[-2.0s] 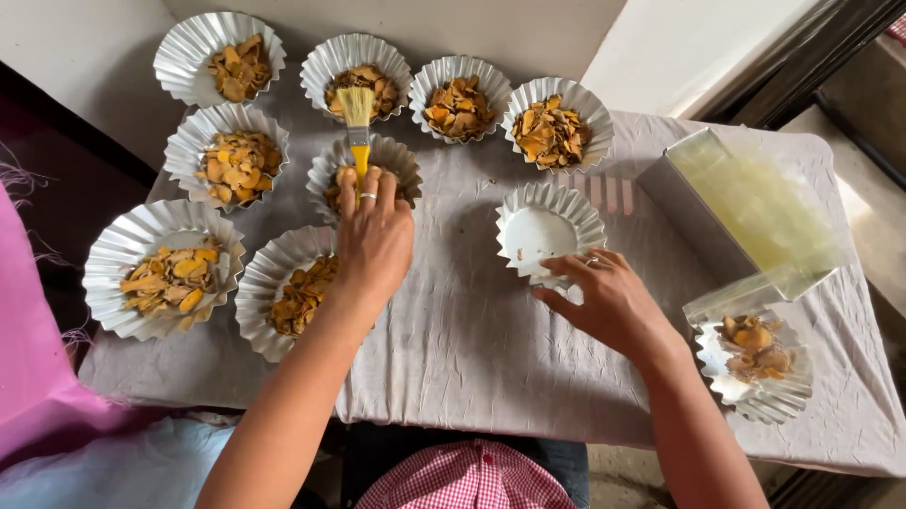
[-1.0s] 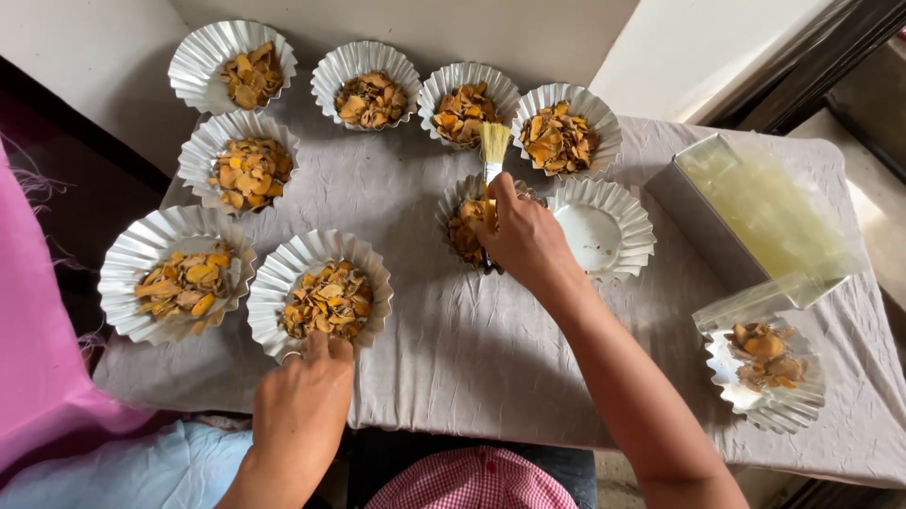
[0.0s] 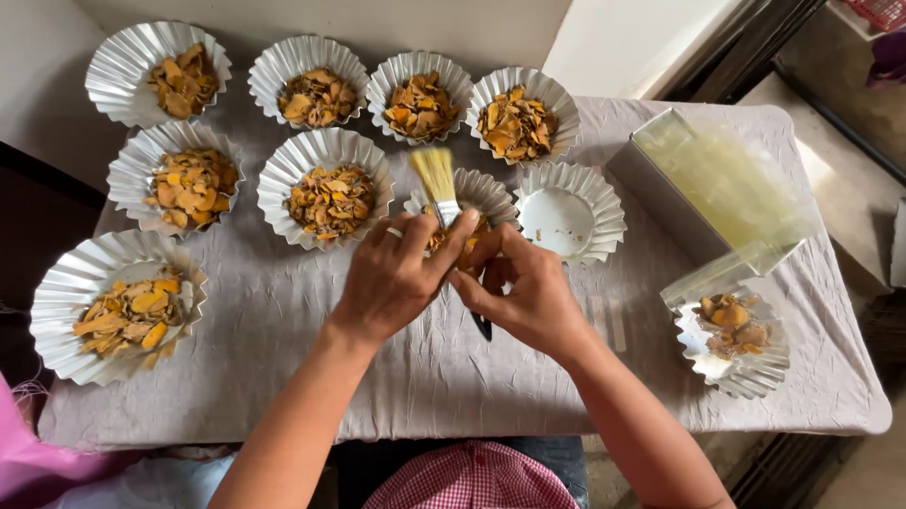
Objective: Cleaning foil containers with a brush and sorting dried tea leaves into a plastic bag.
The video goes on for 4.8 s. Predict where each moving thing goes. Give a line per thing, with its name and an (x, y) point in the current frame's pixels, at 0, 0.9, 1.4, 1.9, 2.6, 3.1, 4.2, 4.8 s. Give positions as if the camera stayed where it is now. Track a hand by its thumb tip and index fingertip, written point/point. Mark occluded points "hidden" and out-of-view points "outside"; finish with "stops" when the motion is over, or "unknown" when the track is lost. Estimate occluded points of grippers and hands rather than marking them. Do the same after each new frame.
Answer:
yellow-handled brush: (456, 238) (434, 193) (410, 180) (401, 189) (374, 185) (374, 193) (370, 181) (378, 196)
left hand: (450, 237)/(472, 217) (454, 195)/(446, 177) (436, 184)/(422, 176) (432, 183)/(427, 173) (408, 172)/(396, 159) (419, 184)/(408, 168) (405, 169)/(395, 156) (423, 184)/(415, 169)
right hand: (457, 283)/(473, 265) (537, 265)/(533, 229) (457, 216)/(455, 207) (488, 214)/(493, 160) (456, 217)/(441, 199) (472, 186)/(468, 184) (440, 215)/(443, 185) (469, 189)/(465, 160)

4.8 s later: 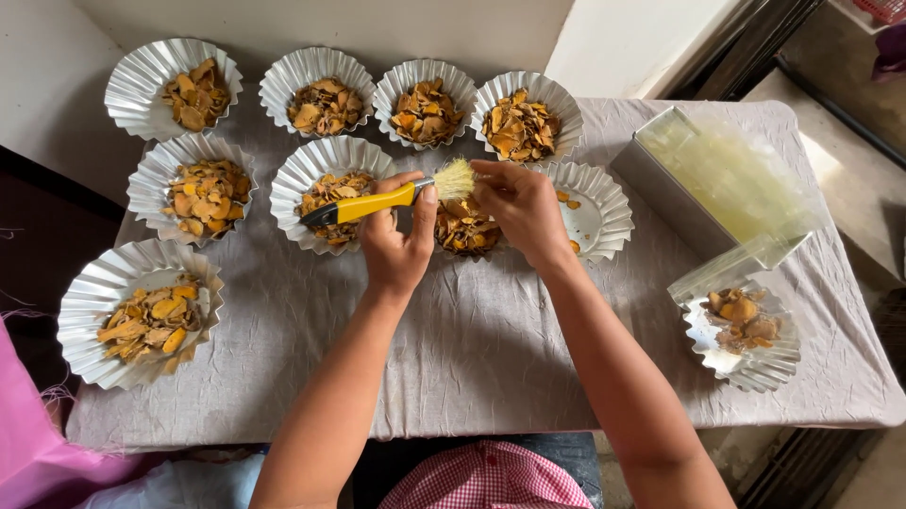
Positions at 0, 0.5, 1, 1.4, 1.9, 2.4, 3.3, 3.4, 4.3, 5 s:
yellow-handled brush: (386, 199) (388, 192) (387, 194) (394, 196) (383, 162) (392, 184) (401, 186) (403, 186) (391, 194) (386, 187)
left hand: (430, 187)/(421, 172) (426, 193)/(423, 185) (421, 180)/(414, 171) (433, 183)/(421, 173) (438, 159)/(428, 149) (430, 169)/(420, 157) (434, 175)/(429, 169) (437, 175)/(429, 167) (431, 183)/(426, 175) (425, 174)/(420, 169)
right hand: (474, 191)/(469, 163) (543, 190)/(530, 163) (460, 200)/(458, 197) (492, 191)/(489, 175) (561, 201)/(561, 183) (446, 222)/(448, 217) (560, 208)/(561, 189) (531, 213)/(528, 192) (492, 181)/(494, 175) (496, 206)/(491, 188)

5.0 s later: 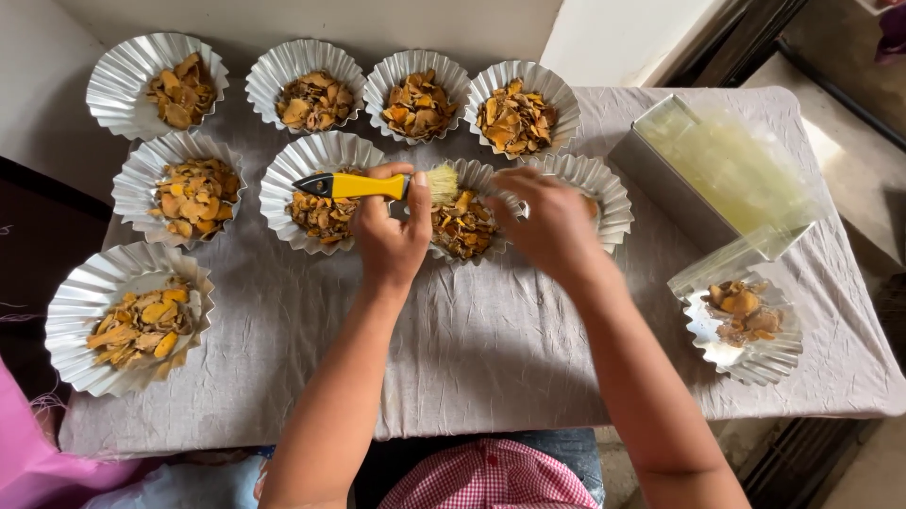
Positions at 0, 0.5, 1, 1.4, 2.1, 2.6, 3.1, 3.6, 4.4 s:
yellow-handled brush: (377, 185) (387, 185) (404, 193) (409, 196) (376, 184) (376, 183) (400, 199) (392, 188) (381, 185)
left hand: (416, 171)/(411, 167) (422, 173)/(415, 169) (443, 183)/(436, 175) (434, 184)/(433, 173) (410, 166)/(402, 157) (410, 166)/(403, 158) (444, 187)/(434, 176) (428, 171)/(418, 160) (421, 175)/(417, 167)
right hand: (490, 202)/(486, 184) (457, 217)/(462, 215) (478, 195)/(480, 153) (489, 199)/(484, 154) (445, 207)/(434, 193) (443, 209)/(439, 200) (464, 192)/(463, 175) (519, 193)/(520, 173) (476, 178)/(479, 174)

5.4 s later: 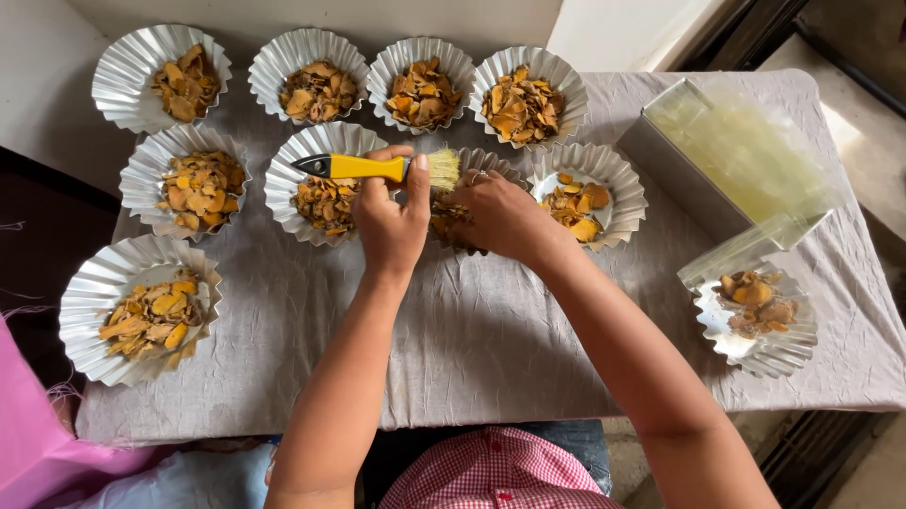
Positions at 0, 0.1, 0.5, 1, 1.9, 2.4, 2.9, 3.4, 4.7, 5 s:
yellow-handled brush: (377, 168) (378, 169) (368, 172) (378, 169) (371, 164) (376, 165) (375, 167) (404, 171) (369, 165) (386, 170)
left hand: (417, 160)/(408, 154) (419, 159)/(409, 153) (420, 163)/(414, 156) (429, 166)/(423, 163) (415, 158)/(406, 153) (416, 160)/(407, 154) (426, 161)/(420, 157) (438, 177)/(434, 176) (409, 162)/(407, 161) (430, 164)/(427, 162)
right hand: (452, 232)/(447, 207) (458, 220)/(451, 208) (463, 189)/(466, 172) (485, 171)/(481, 161) (454, 240)/(452, 186) (462, 213)/(458, 204) (488, 155)/(492, 153) (503, 146)/(507, 141) (462, 205)/(458, 193) (487, 175)/(489, 170)

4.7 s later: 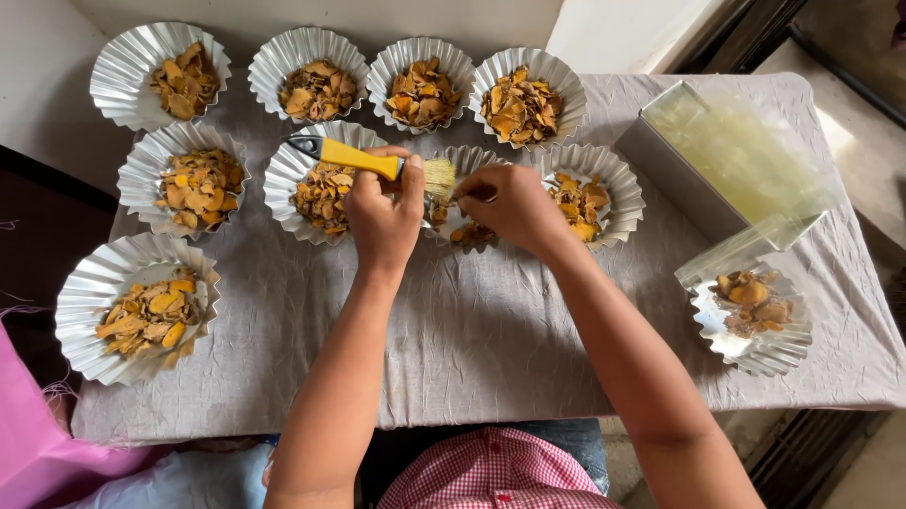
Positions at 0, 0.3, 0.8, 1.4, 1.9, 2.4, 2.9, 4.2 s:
yellow-handled brush: (371, 163) (387, 168) (379, 163) (397, 166) (398, 166) (393, 165) (376, 170) (388, 168)
left hand: (411, 161)/(408, 159) (432, 162)/(428, 160) (421, 160)/(415, 159) (432, 168)/(424, 164) (428, 169)/(421, 164) (426, 167)/(419, 163) (417, 164)/(410, 158) (426, 167)/(418, 163)
right hand: (462, 204)/(458, 192) (488, 174)/(490, 169) (554, 192)/(560, 173) (469, 253)/(487, 238) (481, 247)/(474, 208) (461, 220)/(458, 209) (462, 209)/(463, 200) (487, 241)/(480, 211)

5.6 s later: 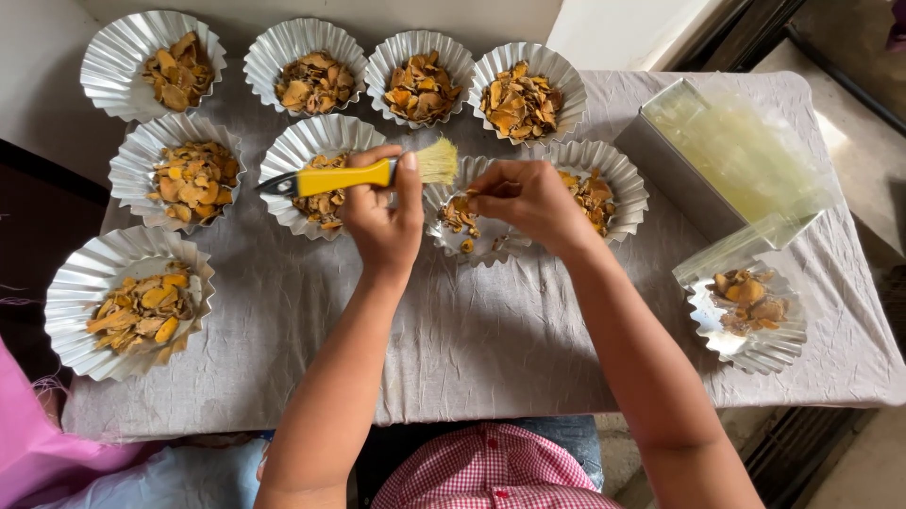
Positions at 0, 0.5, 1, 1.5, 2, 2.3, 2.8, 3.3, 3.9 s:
yellow-handled brush: (358, 175) (391, 162) (395, 163) (389, 163) (374, 160) (376, 161) (369, 166) (409, 166) (408, 166)
left hand: (408, 161)/(400, 153) (434, 165)/(429, 166) (436, 167)/(427, 164) (429, 166)/(422, 163) (414, 158)/(408, 158) (413, 156)/(409, 158) (419, 160)/(415, 161) (459, 173)/(454, 175) (448, 170)/(439, 168)
right hand: (469, 210)/(468, 195) (477, 200)/(485, 186) (583, 205)/(582, 200) (458, 258)/(469, 218) (437, 233)/(446, 219) (455, 232)/(453, 215) (471, 210)/(465, 194) (495, 191)/(487, 179) (598, 206)/(601, 181)

